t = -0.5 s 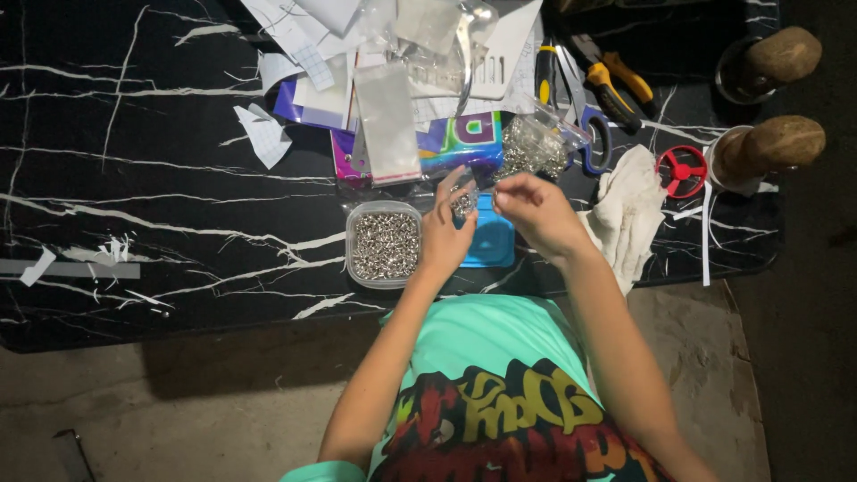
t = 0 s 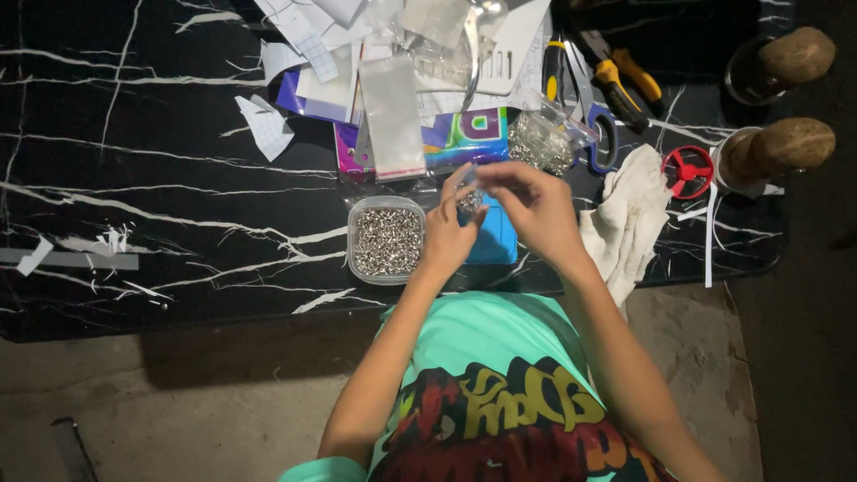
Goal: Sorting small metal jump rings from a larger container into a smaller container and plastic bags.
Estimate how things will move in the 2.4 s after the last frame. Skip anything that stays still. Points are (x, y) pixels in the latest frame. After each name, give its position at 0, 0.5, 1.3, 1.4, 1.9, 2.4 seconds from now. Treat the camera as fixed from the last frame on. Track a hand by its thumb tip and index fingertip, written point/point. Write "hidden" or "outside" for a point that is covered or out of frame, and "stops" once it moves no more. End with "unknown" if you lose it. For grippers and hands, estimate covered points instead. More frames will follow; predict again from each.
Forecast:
small clear plastic bag of jump rings: (469, 195) (489, 206) (508, 205) (511, 204) (522, 202) (516, 185)
left hand: (487, 210)/(467, 164) (506, 230)/(489, 180) (517, 235)/(500, 223) (520, 238)/(503, 220) (515, 222)/(519, 205) (504, 207)/(505, 183)
right hand: (495, 190)/(484, 171) (506, 182)/(505, 180) (527, 173)/(527, 172) (532, 174)/(533, 172) (549, 169)/(547, 165) (527, 190)/(528, 173)

